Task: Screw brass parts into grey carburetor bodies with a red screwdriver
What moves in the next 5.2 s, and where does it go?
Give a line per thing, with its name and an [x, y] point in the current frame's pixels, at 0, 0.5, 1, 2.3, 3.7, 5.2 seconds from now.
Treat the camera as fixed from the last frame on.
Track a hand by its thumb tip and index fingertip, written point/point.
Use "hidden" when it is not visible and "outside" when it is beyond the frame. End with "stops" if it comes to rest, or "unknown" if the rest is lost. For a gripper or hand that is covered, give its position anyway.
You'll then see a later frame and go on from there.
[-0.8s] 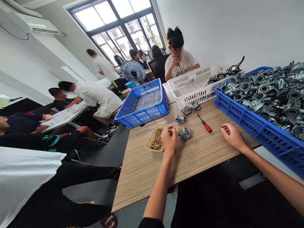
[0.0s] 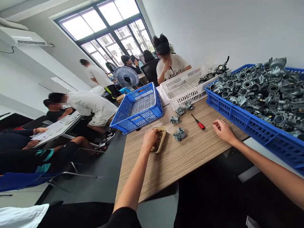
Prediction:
red-handled screwdriver: [199, 123] [199, 123] [199, 123] [199, 123] [203, 131] [203, 132]
small brass part: hidden [154, 129] hidden [173, 132] hidden hidden
left hand: [155, 134]/[160, 132] [158, 132]/[159, 132] [179, 138]/[181, 138] [179, 137]/[180, 137] [184, 131]/[184, 130] [183, 132]/[183, 130]
right hand: [214, 125]/[213, 125] [213, 125]/[213, 126] [213, 125]/[213, 126] [213, 125]/[213, 126] [205, 134]/[204, 133] [205, 135]/[206, 133]

